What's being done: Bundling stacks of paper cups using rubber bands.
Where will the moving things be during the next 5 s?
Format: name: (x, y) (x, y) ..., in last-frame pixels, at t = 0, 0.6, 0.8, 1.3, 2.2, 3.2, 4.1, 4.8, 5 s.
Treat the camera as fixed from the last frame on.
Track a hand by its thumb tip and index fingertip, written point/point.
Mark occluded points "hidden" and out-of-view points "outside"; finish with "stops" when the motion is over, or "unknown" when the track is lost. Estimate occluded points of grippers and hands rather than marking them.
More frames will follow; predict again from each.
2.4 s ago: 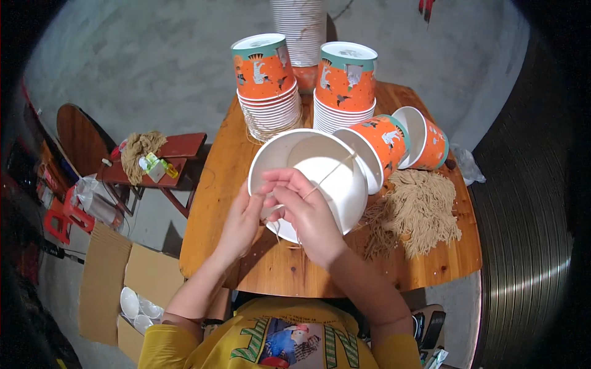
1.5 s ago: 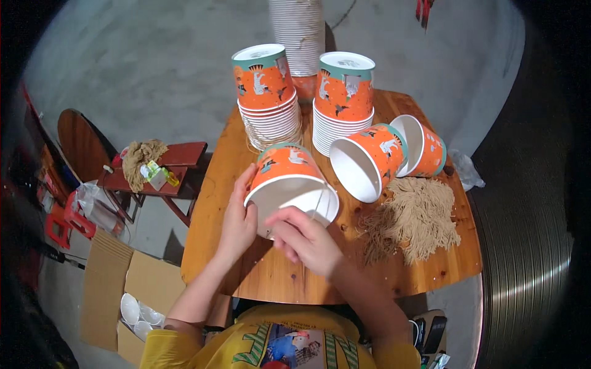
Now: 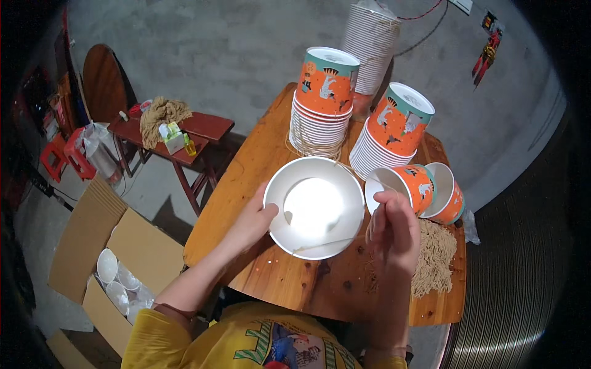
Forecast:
orange patterned paper cup: (314, 208) (319, 203) (322, 202) (322, 202) (286, 166) (332, 78) stops
orange patterned paper cup: (403, 191) (403, 191) (403, 191) (403, 191) (403, 191) (403, 191) (384, 182) (331, 190) (333, 191)
piece of beige twine: (356, 237) (333, 210) (335, 209) (336, 202) hidden hidden hidden hidden hidden
left hand: (277, 209)/(278, 183) (284, 202)/(278, 171) (298, 230)/(306, 209) (299, 241)/(306, 236) (298, 105)/(314, 92) (333, 69)/(327, 53) (388, 192)/(380, 191) (323, 229)/(323, 223) (338, 239)/(349, 224)
right hand: (395, 199)/(376, 199) (364, 161)/(342, 158) (359, 156)/(342, 156) (369, 154)/(354, 153) (348, 172)/(346, 175) (432, 132)/(424, 128) (393, 248)/(398, 241) (381, 257)/(384, 253) (369, 251)/(373, 244)

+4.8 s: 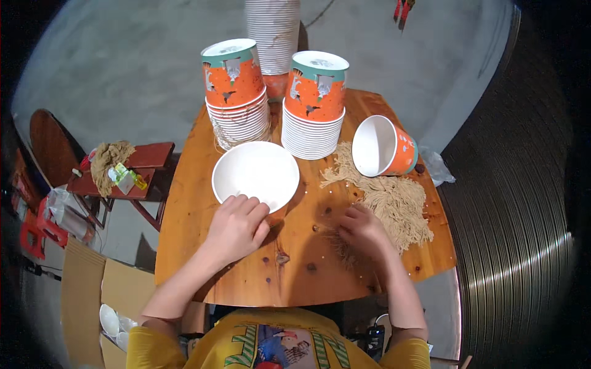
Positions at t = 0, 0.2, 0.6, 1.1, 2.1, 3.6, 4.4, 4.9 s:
orange patterned paper cup: (256, 181) (254, 182) (254, 182) (254, 182) (250, 193) (252, 197) (257, 194) (257, 194)
piece of beige twine: hidden hidden (305, 234) (274, 236) (292, 226) (298, 219) (306, 197) (301, 211)
left hand: (262, 221)/(260, 216) (277, 228)/(280, 210) (296, 237)/(297, 227) (273, 239)/(271, 229) (258, 215)/(268, 202) (290, 190)/(291, 194) (300, 199)/(302, 208) (300, 201)/(302, 199)
right hand: (343, 229)/(344, 224) (323, 228)/(325, 220) (310, 233)/(313, 225) (282, 238)/(286, 238) (279, 222)/(285, 218) (303, 232)/(309, 233) (307, 201)/(303, 183) (299, 211)/(306, 212)

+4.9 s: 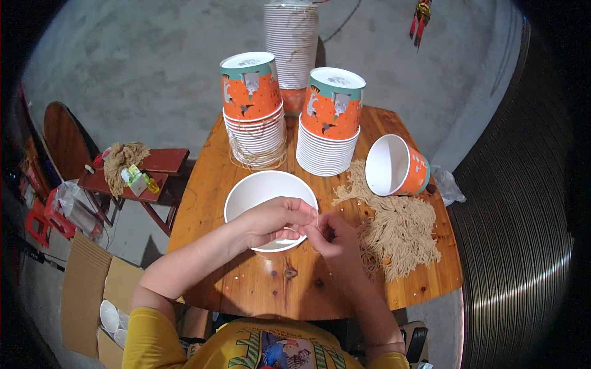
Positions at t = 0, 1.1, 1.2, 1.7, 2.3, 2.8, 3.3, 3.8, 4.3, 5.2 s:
left hand: (311, 219)/(313, 216) (306, 217)/(306, 202) (305, 220)/(306, 204) (303, 222)/(308, 206) (302, 221)/(301, 215) (303, 221)/(298, 215) (302, 223)/(299, 206) (303, 223)/(300, 205) (306, 221)/(306, 207) (307, 211)/(302, 214)
right hand: (310, 228)/(316, 229) (313, 223)/(315, 217) (311, 224)/(313, 218) (311, 222)/(313, 222) (309, 225)/(315, 221) (310, 221)/(316, 219) (311, 222)/(314, 217) (317, 225)/(310, 216) (315, 219)/(318, 214) (324, 218)/(325, 215)

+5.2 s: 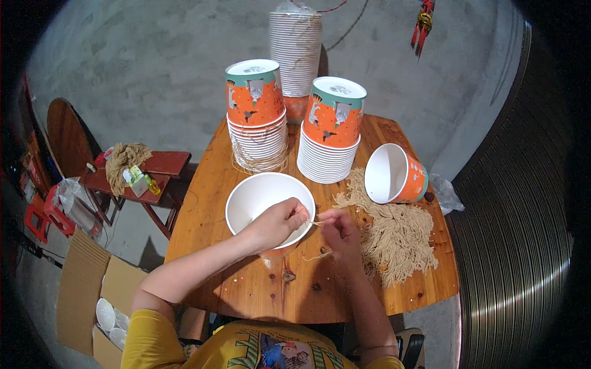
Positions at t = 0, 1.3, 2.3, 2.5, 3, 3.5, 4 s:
orange patterned paper cup: (270, 211) (283, 206) (284, 206) (274, 217) (271, 218) (257, 212) (254, 211)
piece of beige twine: (316, 223) (282, 225) (299, 200) (307, 197) (314, 217) (295, 203) (280, 190)
left hand: (306, 216)/(302, 219) (276, 227)/(270, 225) (255, 232)/(261, 225) (229, 212)/(236, 206) (287, 251)/(288, 235) (252, 229)/(254, 217) (260, 227)/(263, 215)
right hand: (323, 223)/(324, 220) (288, 219)/(291, 216) (321, 188)/(311, 188) (367, 200)/(360, 193) (391, 224)/(381, 230) (348, 227)/(339, 225) (276, 228)/(273, 211)

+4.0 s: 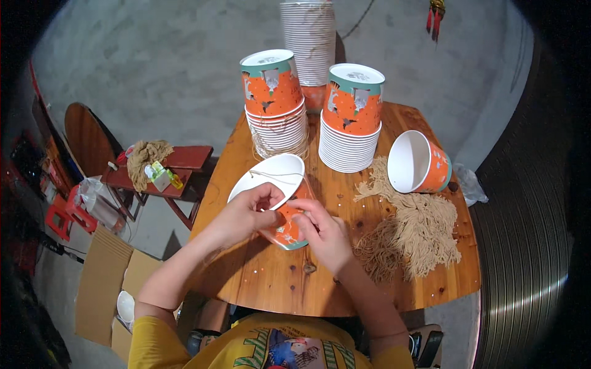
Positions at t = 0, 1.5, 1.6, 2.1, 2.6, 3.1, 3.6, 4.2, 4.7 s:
orange patterned paper cup: (273, 201) (284, 203) (285, 203) (298, 197) stops
piece of beige twine: (300, 179) (314, 181) (316, 182) (334, 195) stops
left hand: (279, 217)/(283, 205) (310, 216)/(313, 208) (312, 220)/(320, 210) (321, 238)/(324, 227) (343, 246)/(346, 236) (330, 214)/(326, 215) (314, 237)/(317, 220) (313, 236)/(320, 217) (316, 222)/(312, 223)
right hand: (297, 218)/(293, 201) (349, 188)/(319, 175) (362, 186)/(322, 175) (405, 218)/(357, 195) (392, 208)/(339, 189) (342, 225)/(340, 223) (323, 241)/(333, 242) (320, 238)/(329, 237) (321, 235)/(328, 235)

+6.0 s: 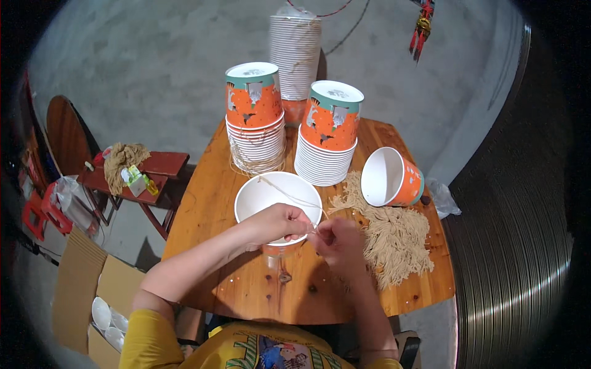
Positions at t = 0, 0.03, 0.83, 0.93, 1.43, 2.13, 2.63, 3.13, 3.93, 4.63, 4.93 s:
piece of beige twine: (305, 202) (305, 202) (298, 204) (294, 202) (280, 203) (307, 219) (307, 216) (308, 217) (284, 204) stops
left hand: (311, 230)/(309, 233) (311, 230)/(308, 233) (311, 231)/(316, 228) (309, 231)/(314, 227) (307, 234)/(310, 226) (302, 231)/(303, 222) (301, 226)/(296, 222) (302, 225)/(299, 214) (305, 227)/(304, 213) (305, 228)/(304, 225) (307, 229)/(305, 226)
right hand: (318, 232)/(323, 231) (317, 235)/(322, 232) (308, 239)/(313, 236) (311, 241)/(315, 234) (316, 232)/(317, 230) (307, 232)/(313, 230) (308, 232)/(311, 233) (310, 231)/(314, 234) (314, 230)/(314, 224) (320, 225)/(323, 227) (323, 224)/(326, 226)

